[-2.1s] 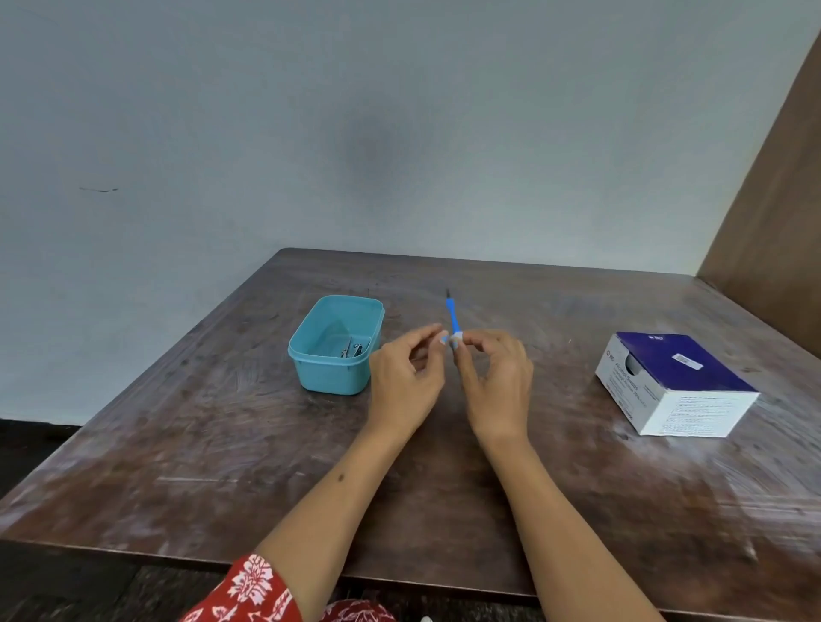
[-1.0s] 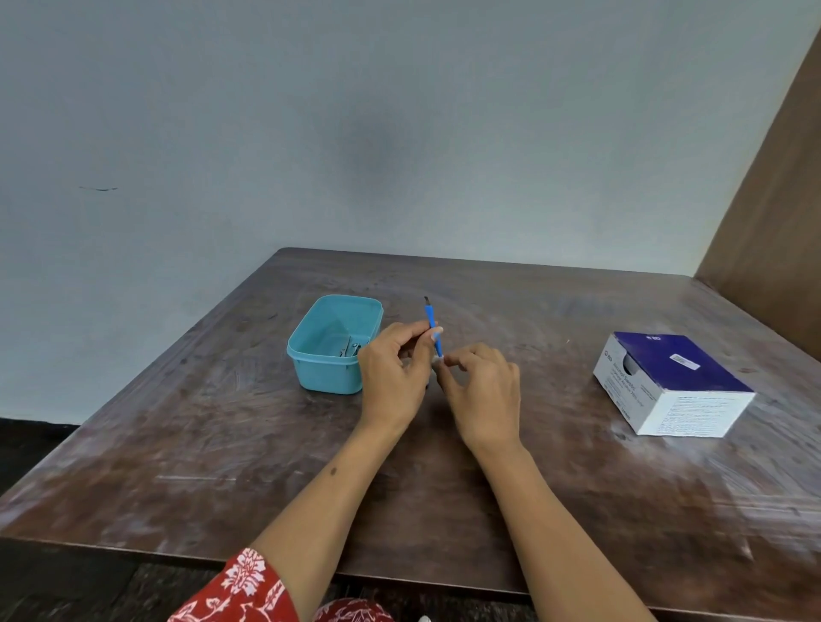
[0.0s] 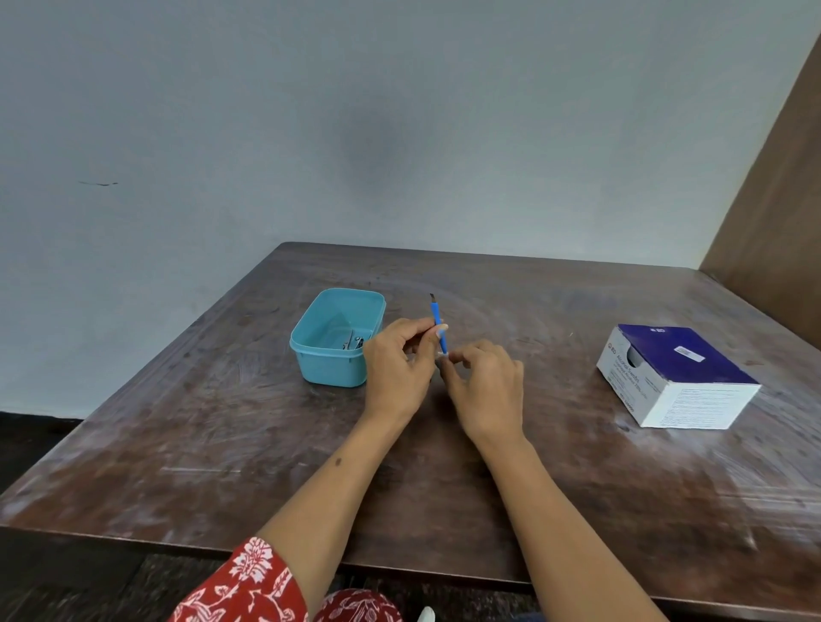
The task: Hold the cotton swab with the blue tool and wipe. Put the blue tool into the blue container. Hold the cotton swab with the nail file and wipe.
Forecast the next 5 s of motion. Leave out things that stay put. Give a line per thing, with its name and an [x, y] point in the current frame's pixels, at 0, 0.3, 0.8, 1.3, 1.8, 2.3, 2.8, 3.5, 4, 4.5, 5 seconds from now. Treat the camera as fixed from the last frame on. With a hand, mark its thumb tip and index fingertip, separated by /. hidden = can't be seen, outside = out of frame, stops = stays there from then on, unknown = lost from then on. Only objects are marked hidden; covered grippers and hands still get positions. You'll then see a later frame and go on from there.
blue cuticle tool: [441, 331] [437, 327] [438, 328] [437, 328] [445, 329] [454, 334] [469, 361] [471, 347] [360, 294] [359, 313] [357, 332]
small white cotton swab: [443, 355] [441, 353] [442, 355] [441, 355] [444, 351] [460, 328] [479, 322] [519, 325] [484, 334] [481, 335] [476, 337]
left hand: [440, 325]/[441, 317] [438, 321]/[437, 314] [439, 322]/[438, 314] [437, 324]/[436, 315] [445, 331]/[445, 319] [450, 341]/[453, 328] [470, 365]/[473, 355] [472, 356]/[470, 348] [348, 317]/[342, 317] [351, 292]/[356, 298] [435, 358]/[429, 356]
right hand: [443, 354]/[446, 350] [442, 355]/[445, 352] [439, 357]/[443, 352] [437, 355]/[440, 353] [440, 355]/[441, 355] [463, 333]/[461, 321] [477, 325]/[477, 322] [525, 320]/[521, 323] [490, 328]/[490, 324] [487, 328]/[488, 322] [481, 343]/[486, 318]

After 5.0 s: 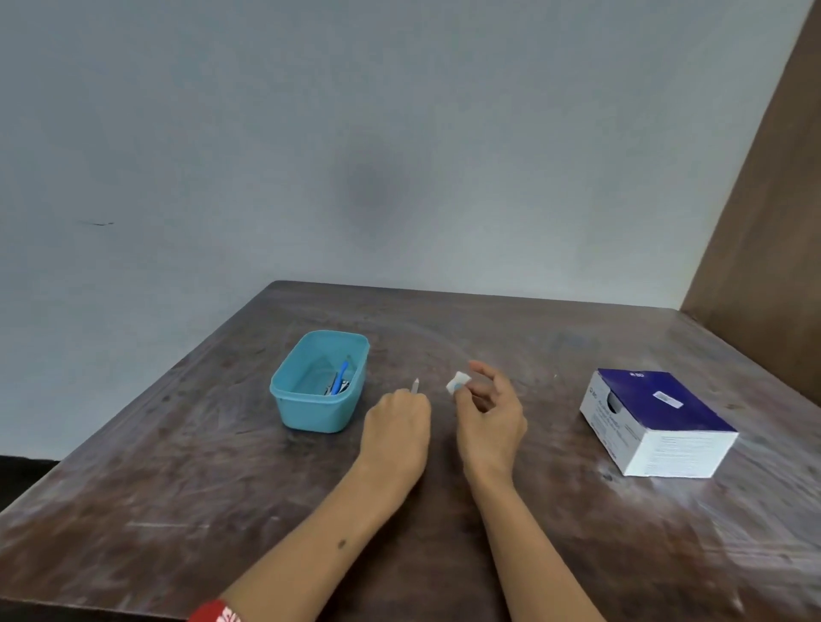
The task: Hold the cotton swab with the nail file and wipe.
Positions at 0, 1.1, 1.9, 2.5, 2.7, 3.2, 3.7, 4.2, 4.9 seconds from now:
metal nail file with blue handle: [414, 390] [432, 357] [434, 358] [439, 358] [436, 359] [427, 363] [418, 358] [423, 359] [430, 354]
small white cotton swab: [458, 382] [440, 378] [431, 376] [437, 374] [435, 379] [428, 379] [420, 381] [423, 381] [448, 362]
left hand: [417, 404]/[411, 401] [428, 391]/[433, 369] [434, 391]/[435, 369] [437, 393]/[439, 370] [432, 377]/[436, 363] [426, 365]/[430, 357] [419, 361]/[423, 353] [421, 360]/[424, 353] [425, 365]/[426, 355]
right hand: [463, 389]/[468, 363] [440, 378]/[436, 368] [435, 382]/[450, 365] [437, 372]/[462, 358] [437, 381]/[454, 363] [425, 386]/[443, 367] [419, 386]/[415, 377] [422, 386]/[418, 378] [452, 368]/[452, 355]

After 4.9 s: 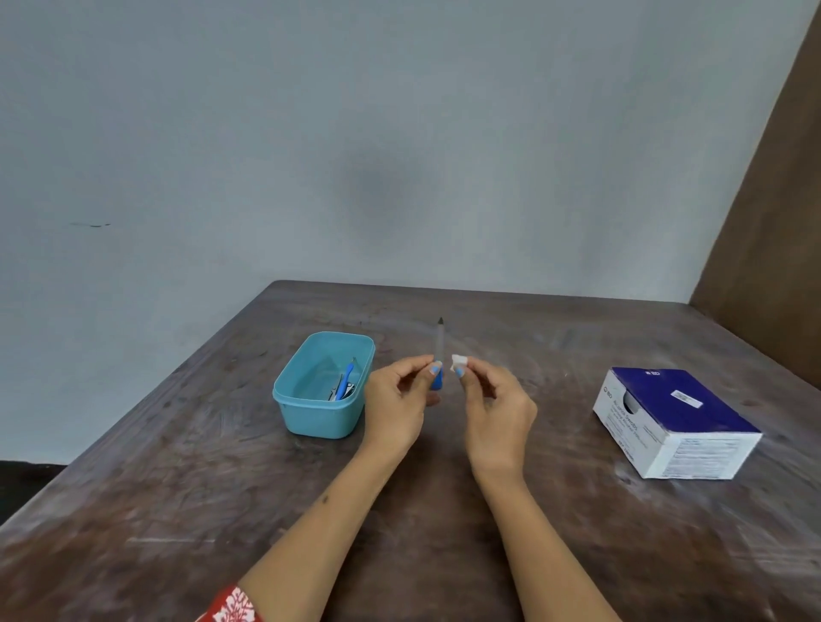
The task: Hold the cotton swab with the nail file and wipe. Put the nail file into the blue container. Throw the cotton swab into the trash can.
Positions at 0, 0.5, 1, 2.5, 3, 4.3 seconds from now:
metal nail file with blue handle: [439, 355] [469, 389] [468, 401] [464, 398] [475, 411] hidden
small white cotton swab: [458, 363] [467, 365] [469, 368] [468, 364] [510, 362] [478, 391]
left hand: [434, 367]/[434, 356] [464, 402]/[470, 393] [461, 415]/[473, 413] [461, 411]/[467, 404] [470, 425]/[477, 422] [359, 358]/[374, 352]
right hand: [462, 369]/[461, 355] [474, 365]/[474, 357] [475, 369]/[474, 366] [472, 360]/[508, 346] [518, 353]/[544, 353] [489, 392]/[485, 380]

